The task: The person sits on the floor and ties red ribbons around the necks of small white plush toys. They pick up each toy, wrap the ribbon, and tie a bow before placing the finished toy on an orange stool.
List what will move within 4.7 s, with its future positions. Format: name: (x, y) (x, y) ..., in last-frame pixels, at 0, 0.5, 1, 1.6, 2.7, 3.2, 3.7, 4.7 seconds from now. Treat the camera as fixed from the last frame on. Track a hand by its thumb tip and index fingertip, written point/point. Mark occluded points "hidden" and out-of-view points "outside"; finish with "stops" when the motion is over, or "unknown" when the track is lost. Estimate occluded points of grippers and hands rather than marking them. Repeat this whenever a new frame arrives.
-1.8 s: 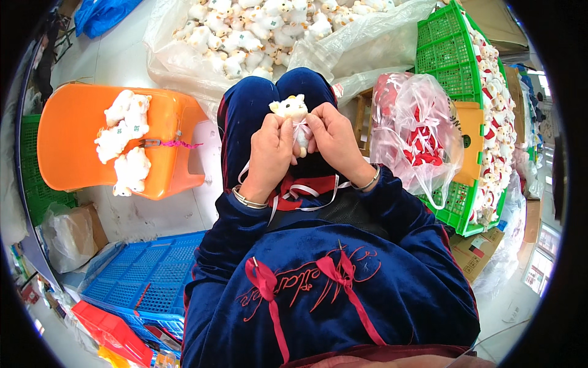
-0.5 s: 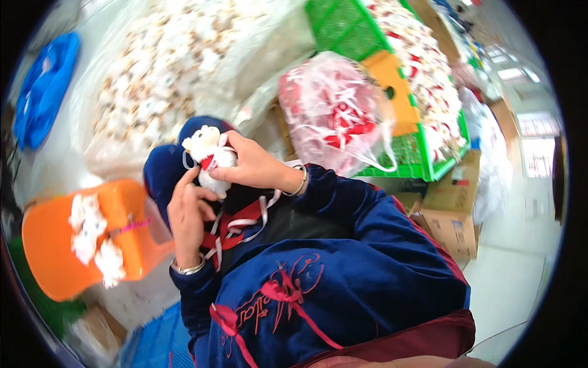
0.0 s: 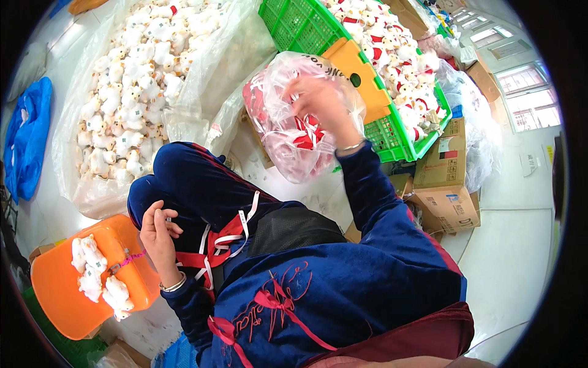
white plush goat with hanging loop: (118, 300) (118, 300) (117, 294) (119, 292) (92, 289) (101, 289) (99, 296) (79, 316)
red cape with white ribbon ties: (191, 259) (191, 259) (191, 259) (191, 259) (186, 256) (163, 235) (163, 225) (164, 222)
left hand: (156, 210)/(162, 200) (148, 227)/(152, 219) (125, 295)/(105, 297) (117, 298)/(112, 301) (102, 293)/(91, 299) (109, 288)/(111, 288) (108, 298)/(106, 299) (86, 307)/(90, 321)
right hand: (303, 96)/(293, 88) (206, 178)/(203, 176) (204, 181)/(202, 176) (204, 192)/(201, 186) (191, 248)/(189, 243) (177, 214)/(177, 210) (182, 209)/(183, 205) (184, 206)/(184, 203)

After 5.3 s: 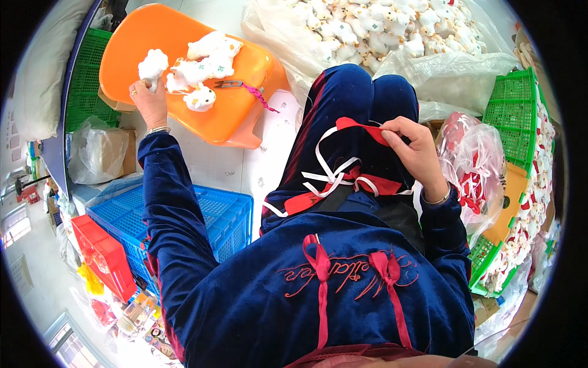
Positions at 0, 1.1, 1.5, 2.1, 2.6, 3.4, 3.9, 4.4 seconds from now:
white plush goat with hanging loop: (153, 68) (172, 83) (182, 94) (176, 86) (194, 84) (199, 86) (194, 84) (164, 101)
red cape with white ribbon ties: (361, 127) (360, 128) (356, 103) (213, 97) (218, 94) hidden hidden (228, 66)
left hand: (160, 78)/(148, 84) (173, 87)/(164, 88) (170, 93)/(173, 96) (179, 95)/(174, 96) (192, 100)/(189, 95) (193, 103)/(194, 103) (191, 103)/(189, 104) (143, 121)/(142, 119)
right hand: (384, 134)/(383, 131) (384, 131)/(382, 129) (376, 101)/(366, 104) (200, 105)/(201, 97) (203, 100)/(206, 102) (208, 89)/(212, 93) (202, 100)/(205, 101) (225, 67)/(228, 70)

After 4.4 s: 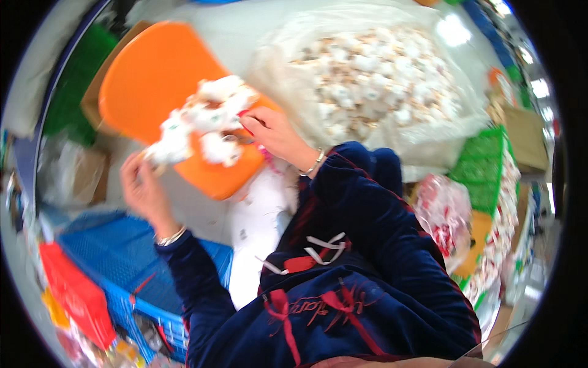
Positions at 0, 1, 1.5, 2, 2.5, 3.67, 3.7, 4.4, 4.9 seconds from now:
white plush goat with hanging loop: (172, 143) (377, 249) (375, 245) (364, 242) (384, 201) (375, 195) stops
red cape with white ribbon ties: (246, 120) (393, 193) (378, 223) (369, 234) (397, 204) (385, 198) stops
left hand: (146, 160)/(145, 157) (373, 248)/(381, 240) (373, 222)/(372, 218) (351, 247)/(364, 240) (385, 212)/(379, 196) (369, 202)/(357, 197) (368, 201)/(356, 196) (369, 203)/(354, 198) (370, 202)/(354, 201)
right hand: (247, 122)/(247, 125) (396, 198)/(393, 191) (388, 222)/(390, 218) (374, 245)/(372, 239) (386, 208)/(385, 199) (380, 206)/(381, 196) (380, 206)/(381, 196) (386, 202)/(388, 196) (389, 201)/(389, 198)

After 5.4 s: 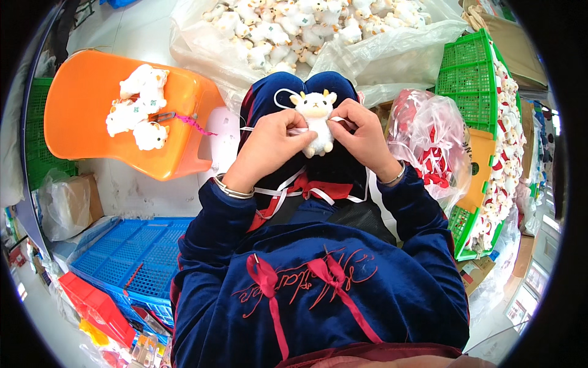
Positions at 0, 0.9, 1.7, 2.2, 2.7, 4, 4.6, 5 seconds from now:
left hand: (312, 134)/(300, 133) (308, 115)/(311, 114) (312, 118)/(312, 112) (301, 117)/(308, 102) (289, 107)/(298, 100) (302, 106)/(302, 104) (301, 100)/(294, 96) (313, 109)/(310, 103)
right hand: (329, 124)/(332, 122) (318, 125)/(317, 120) (343, 82)/(332, 76) (330, 120)/(325, 106) (296, 126)/(304, 107) (316, 89)/(318, 102) (349, 89)/(351, 80) (349, 111)/(341, 118)

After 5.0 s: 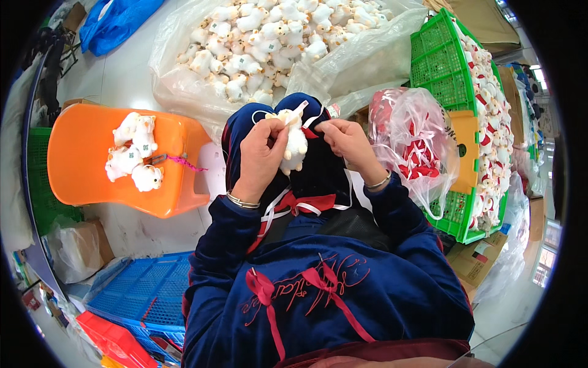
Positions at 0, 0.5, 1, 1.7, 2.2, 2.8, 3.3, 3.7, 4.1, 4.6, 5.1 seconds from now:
red cape with white ribbon ties: (309, 133) hidden hidden hidden hidden hidden hidden hidden (290, 142) (285, 149) hidden
left hand: (285, 131)/(281, 127) (287, 128)/(283, 124) (292, 133)/(289, 125) (294, 138)/(292, 131) (290, 129)/(283, 126) (286, 136)/(282, 133) (283, 143)/(279, 139) (279, 145)/(275, 143) (271, 152)/(267, 150) (266, 151)/(262, 148) (278, 156)/(279, 149)
right hand: (321, 126)/(316, 134) (303, 133)/(303, 130) (290, 125)/(281, 114) (299, 118)/(309, 127) (297, 132)/(295, 127) (297, 131)/(299, 130) (304, 107)/(300, 116) (297, 133)/(300, 132) (297, 126)/(305, 128) (288, 134)/(293, 136) (281, 145)/(281, 136)

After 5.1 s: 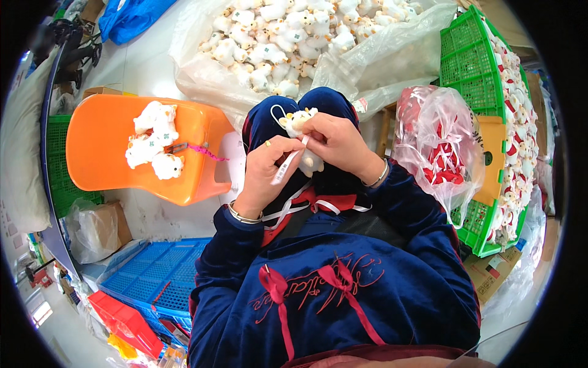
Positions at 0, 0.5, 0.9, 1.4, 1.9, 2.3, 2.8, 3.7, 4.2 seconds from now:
white plush goat with hanging loop: (304, 142) (305, 141) (307, 138) (319, 131) (327, 129) (331, 130) stops
left hand: (299, 152)/(301, 146) (306, 146)/(306, 142) (308, 139)/(308, 137) (322, 130)/(322, 124) (333, 126)/(333, 120) (343, 130)/(342, 124) stops
right hand: (304, 141)/(304, 132) (310, 138)/(310, 133) (313, 134)/(314, 132) (325, 123)/(325, 124) (337, 120)/(343, 123) (345, 121)/(345, 125) (356, 129)/(357, 141) (352, 129)/(348, 132) (342, 121)/(337, 119)

